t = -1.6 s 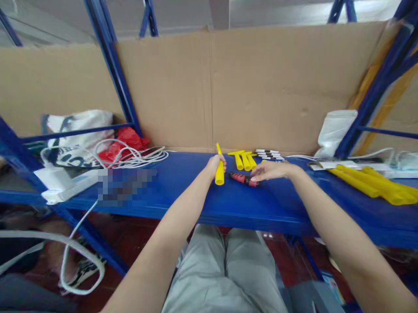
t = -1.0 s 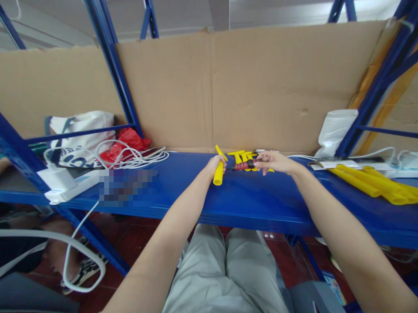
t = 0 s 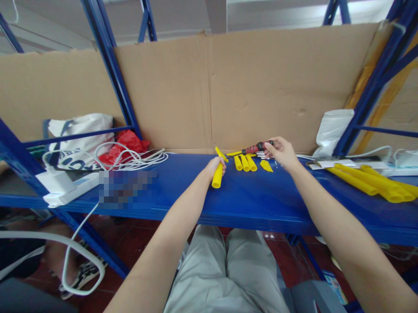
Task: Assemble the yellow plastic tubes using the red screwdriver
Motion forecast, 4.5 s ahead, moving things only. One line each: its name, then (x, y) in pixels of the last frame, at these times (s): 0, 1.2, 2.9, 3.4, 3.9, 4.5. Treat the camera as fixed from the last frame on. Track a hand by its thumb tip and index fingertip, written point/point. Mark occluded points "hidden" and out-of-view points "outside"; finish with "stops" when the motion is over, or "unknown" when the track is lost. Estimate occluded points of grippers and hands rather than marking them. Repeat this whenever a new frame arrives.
red and black screwdriver: (254, 149) (262, 147) (260, 151) (257, 161) (267, 155) (264, 151)
right hand: (260, 142)/(267, 143) (269, 138)/(272, 139) (268, 137)/(271, 145) (266, 145)/(270, 150) (283, 138)/(281, 144) (271, 135)/(274, 144)

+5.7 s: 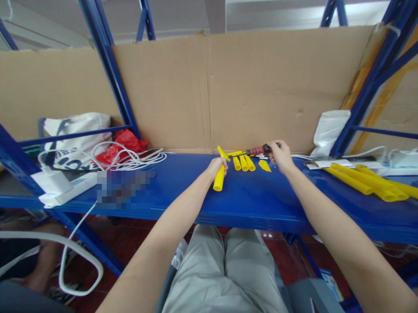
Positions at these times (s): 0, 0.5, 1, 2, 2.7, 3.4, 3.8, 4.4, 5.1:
yellow plastic tube with T-shaped head: (220, 173) (220, 173) (220, 173) (220, 173) (220, 174) (221, 172) (221, 172) (223, 174) (228, 177)
red and black screwdriver: (259, 150) (259, 149) (259, 151) hidden (259, 150) (262, 148) (252, 156) (241, 174) (241, 174)
left hand: (228, 164)/(227, 161) (228, 163)/(228, 161) (229, 163)/(229, 160) (229, 163)/(229, 160) (230, 163)/(229, 160) (229, 163)/(227, 160) (228, 163)/(225, 160) (234, 167)/(233, 164) (237, 170)/(242, 167)

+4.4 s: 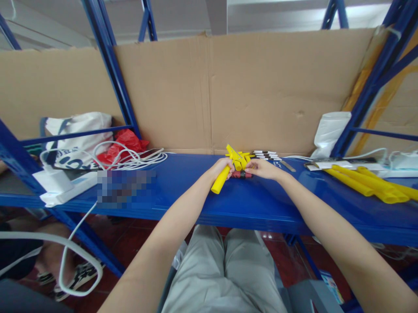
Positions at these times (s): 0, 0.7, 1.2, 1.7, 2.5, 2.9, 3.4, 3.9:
left hand: (234, 167)/(234, 165) (237, 171)/(242, 168) (234, 167)/(235, 163) (233, 163)/(230, 161) (238, 166)/(245, 165) (240, 165)/(244, 165) (238, 164)/(241, 161) (229, 162)/(229, 158)
right hand: (244, 171)/(246, 170) (247, 162)/(249, 163) (256, 156)/(255, 157) (284, 164)/(284, 167) (256, 150)/(253, 161) (253, 150)/(248, 158) (258, 153)/(254, 157) (285, 154)/(276, 157)

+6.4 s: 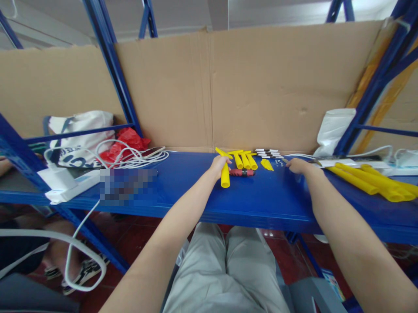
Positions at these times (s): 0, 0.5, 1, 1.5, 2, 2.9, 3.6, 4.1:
red and black screwdriver: (241, 172) (241, 172) (241, 172) (241, 172) (244, 168) (254, 147) stops
left hand: (230, 163)/(231, 158) (230, 163)/(231, 158) (230, 162)/(229, 157) (226, 163)/(222, 154) (221, 161)/(214, 151) (226, 167)/(223, 156) stops

